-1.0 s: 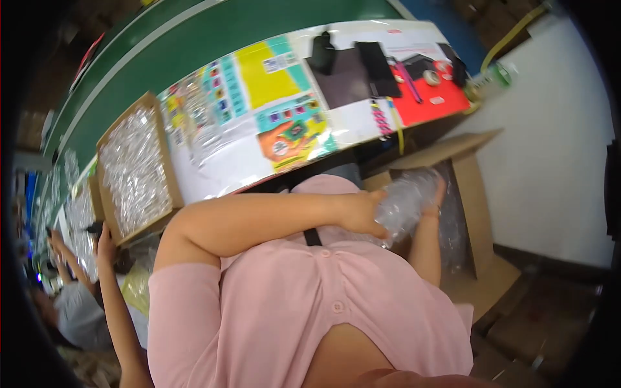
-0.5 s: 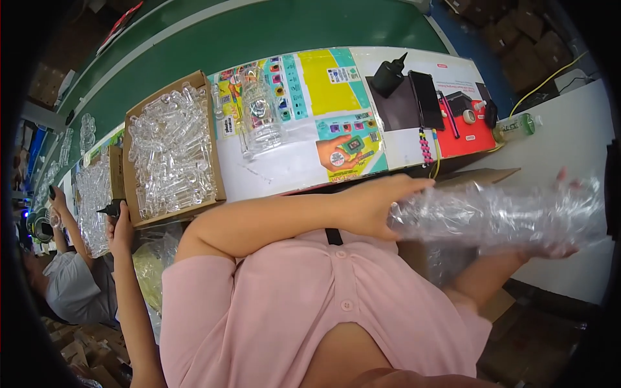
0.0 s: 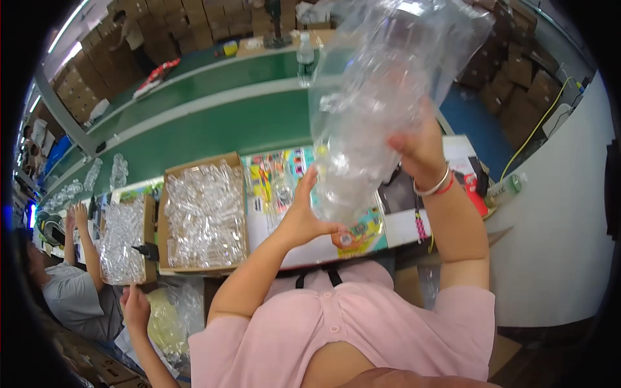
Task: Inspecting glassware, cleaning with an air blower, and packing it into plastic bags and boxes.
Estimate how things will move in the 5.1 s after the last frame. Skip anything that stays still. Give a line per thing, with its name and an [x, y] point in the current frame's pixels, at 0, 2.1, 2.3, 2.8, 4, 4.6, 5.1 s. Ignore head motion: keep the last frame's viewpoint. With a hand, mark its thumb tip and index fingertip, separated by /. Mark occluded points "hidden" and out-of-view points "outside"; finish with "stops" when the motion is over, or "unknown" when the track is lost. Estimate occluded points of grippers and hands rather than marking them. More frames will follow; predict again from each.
clear ribbed glass vessel: [342, 196] [355, 158] [355, 158] [355, 158] [347, 165] hidden hidden
clear ribbed glass vessel: [393, 73] [267, 223] [256, 253] [313, 282] [311, 302] [342, 152] [347, 146]
clear ribbed glass vessel: [367, 126] [318, 212] [310, 229] [335, 242] [332, 250] [344, 180] [346, 180]
clear ribbed glass vessel: [351, 165] [355, 205] [348, 210] [350, 214] [346, 215] hidden hidden
clear plastic bag: [343, 194] [380, 104] [410, 111] [487, 137] hidden hidden hidden
clear plastic bag: [403, 58] [265, 225] [255, 256] [310, 296] [312, 313] [345, 149] [390, 73]
clear plastic bag: [367, 126] [318, 212] [310, 229] [335, 242] [332, 250] hidden hidden
clear plastic bag: [351, 165] [353, 205] [346, 211] [350, 214] [347, 215] hidden hidden
left hand: [343, 225]/[318, 169] [323, 232]/[313, 181] [278, 198]/[300, 187] [308, 237]/[317, 217] [314, 274]/[319, 259] [349, 200]/[333, 160] [358, 208]/[307, 130]
right hand: [391, 142]/[394, 72] [421, 67]/[401, 60] unknown

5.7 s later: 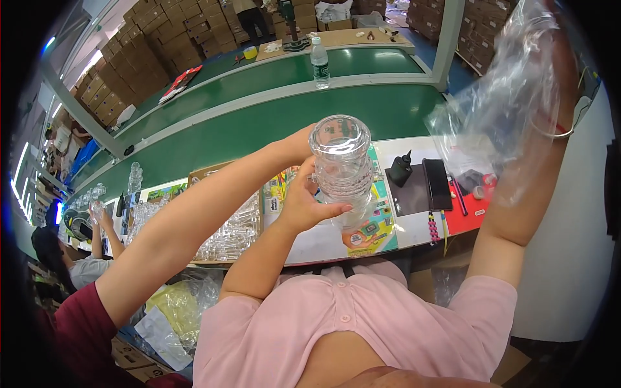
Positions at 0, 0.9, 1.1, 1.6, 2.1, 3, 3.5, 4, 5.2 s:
clear ribbed glass vessel: [342, 155] [359, 199] [361, 201] [360, 224] [380, 98] [357, 145] [353, 151] stops
clear ribbed glass vessel: [346, 190] hidden hidden hidden [357, 178] [350, 193] [346, 189] [351, 188] [299, 154]
clear ribbed glass vessel: [353, 213] hidden hidden hidden [363, 205] [357, 214] [357, 214] [357, 214] [353, 207]
clear plastic bag: [500, 107] [406, 251] [405, 255] [405, 267] [426, 195] [405, 186] [397, 201] [535, 159] [400, 257]
clear plastic bag: [347, 194] hidden hidden hidden [359, 182] [352, 196] [347, 177] [493, 69] [397, 249]
left hand: [350, 210]/[333, 157] [351, 237]/[345, 179] [353, 238]/[347, 180] [351, 246]/[349, 192] [356, 229]/[337, 172] [349, 217]/[342, 177] [349, 219]/[330, 162] [350, 220]/[337, 170] [271, 111]/[280, 62]

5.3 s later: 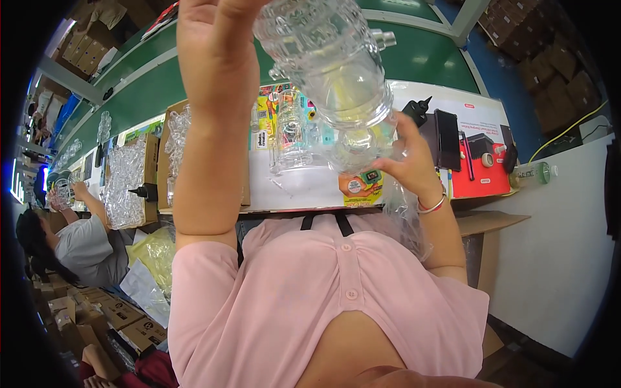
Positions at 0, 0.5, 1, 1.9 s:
clear ribbed glass vessel: [325, 53] [291, 24] [319, 72] [312, 88]
clear plastic bag: [406, 218] [449, 204] [459, 232] [319, 261]
clear plastic bag: [404, 209] [468, 167] [467, 219] [319, 261]
clear plastic bag: [361, 152] [491, 134] [471, 210] [319, 261]
right hand: [367, 166]/[382, 119] [497, 127]/[508, 123] [466, 186]/[474, 187] [332, 296]/[338, 275]

